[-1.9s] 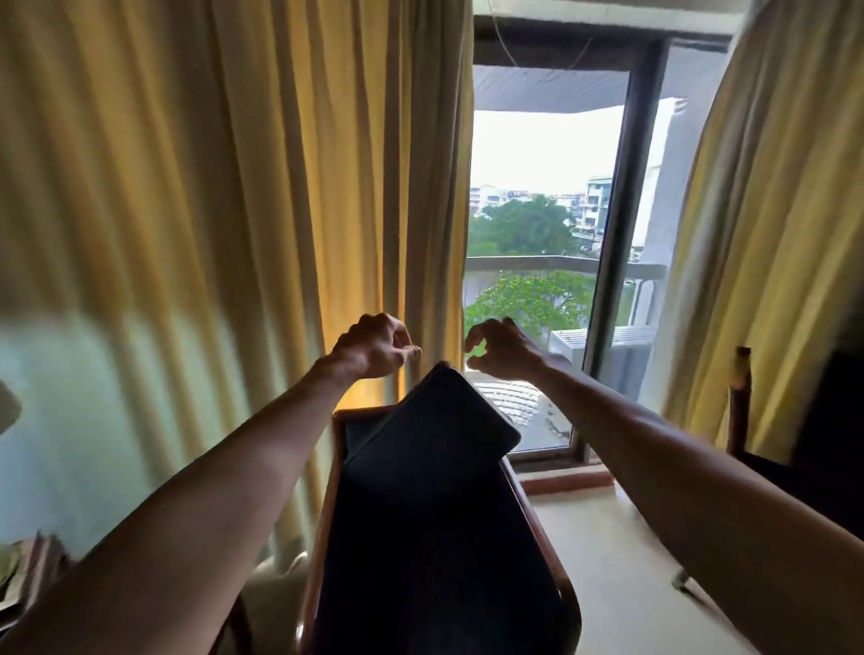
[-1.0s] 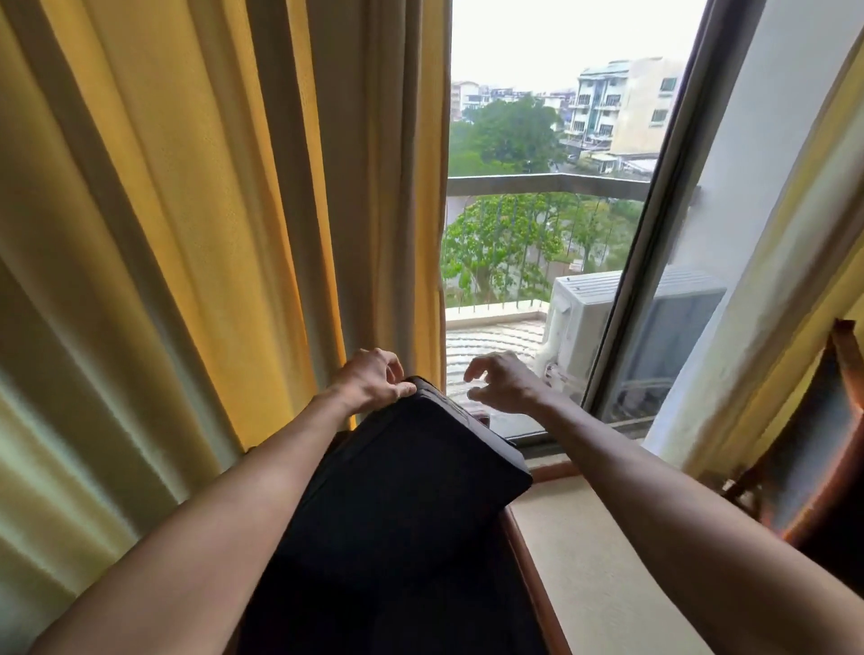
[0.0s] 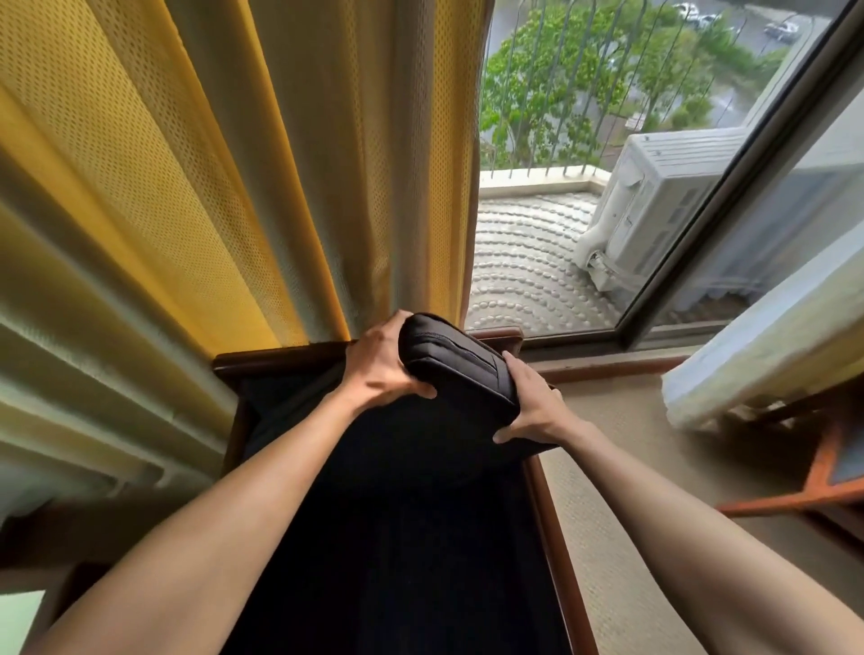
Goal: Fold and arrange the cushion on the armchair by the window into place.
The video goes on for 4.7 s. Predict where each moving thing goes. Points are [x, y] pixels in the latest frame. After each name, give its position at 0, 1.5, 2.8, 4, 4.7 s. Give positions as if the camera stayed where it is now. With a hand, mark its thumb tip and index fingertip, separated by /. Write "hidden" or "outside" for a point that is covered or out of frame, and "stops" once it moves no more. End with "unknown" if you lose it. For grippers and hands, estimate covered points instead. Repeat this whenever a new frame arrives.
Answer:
black back cushion: [432, 405] [362, 452] [377, 490] [375, 474] [372, 428]
left hand: [440, 393]/[418, 323] [321, 496]/[311, 408] [196, 560]/[189, 464] [281, 494]/[296, 437] [304, 451]/[298, 378]
right hand: [491, 442]/[507, 351] [450, 468]/[456, 392] [387, 518]/[367, 441] [433, 491]/[420, 424] [421, 440]/[425, 369]

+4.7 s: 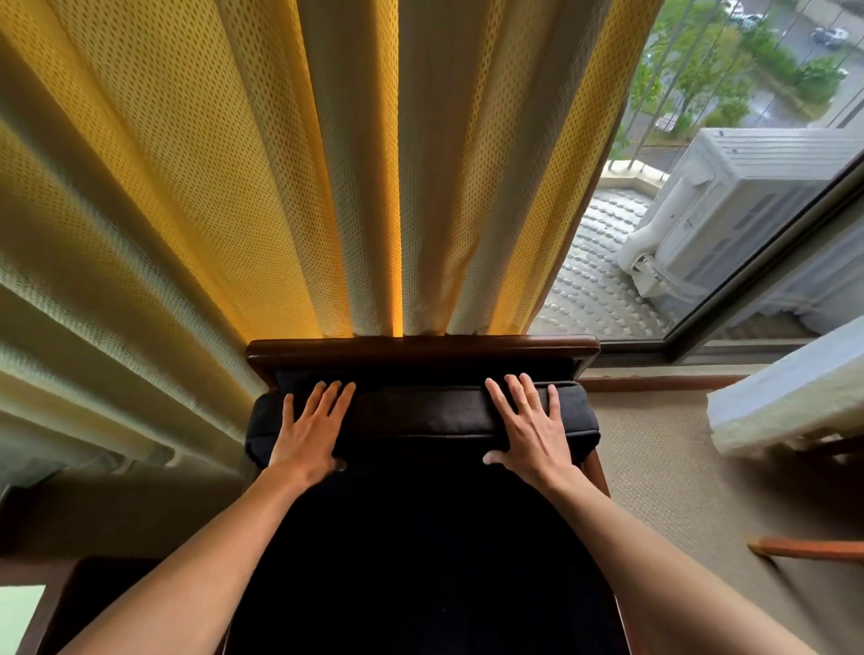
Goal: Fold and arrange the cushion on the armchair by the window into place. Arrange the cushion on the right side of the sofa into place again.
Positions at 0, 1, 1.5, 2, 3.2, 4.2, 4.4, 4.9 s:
black back cushion: [424, 439] [423, 426] [423, 429] [416, 472] hidden hidden hidden hidden
left hand: [348, 460]/[346, 376] [365, 457]/[357, 382] [362, 451]/[360, 377] [345, 408]/[336, 380] unknown
right hand: [483, 460]/[492, 378] [487, 445]/[497, 381] [481, 435]/[494, 371] [457, 382]/[457, 362] unknown

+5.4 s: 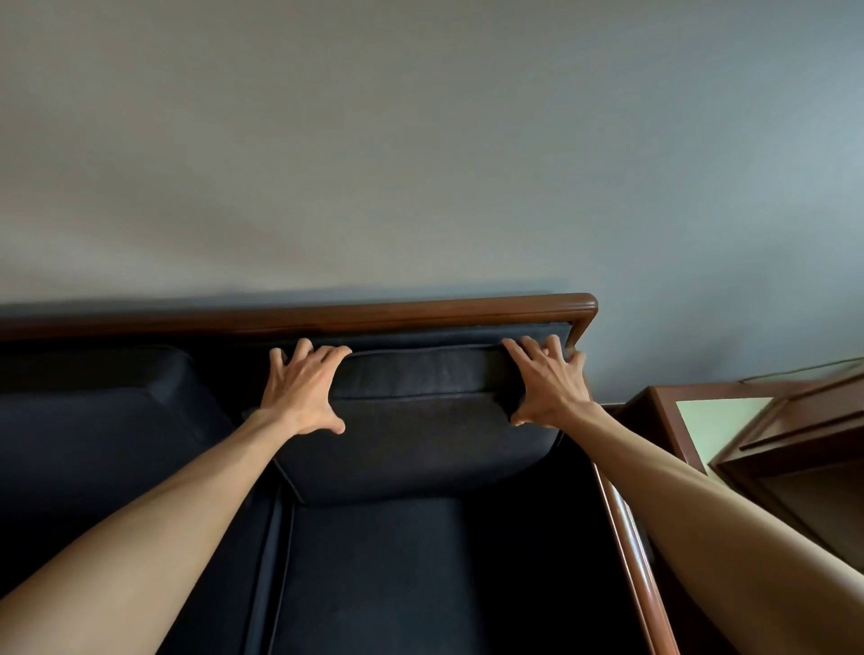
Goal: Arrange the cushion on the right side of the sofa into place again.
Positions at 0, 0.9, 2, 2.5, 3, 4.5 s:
dark navy back cushion: [95, 429] [95, 429] [95, 429] [95, 429] [82, 443] outside
left hand: [347, 432]/[346, 347] [353, 425]/[342, 349] outside outside outside outside
right hand: [509, 425]/[507, 338] [472, 425]/[481, 338] outside [65, 446]/[74, 351] [93, 449]/[118, 361] [50, 425]/[81, 338]

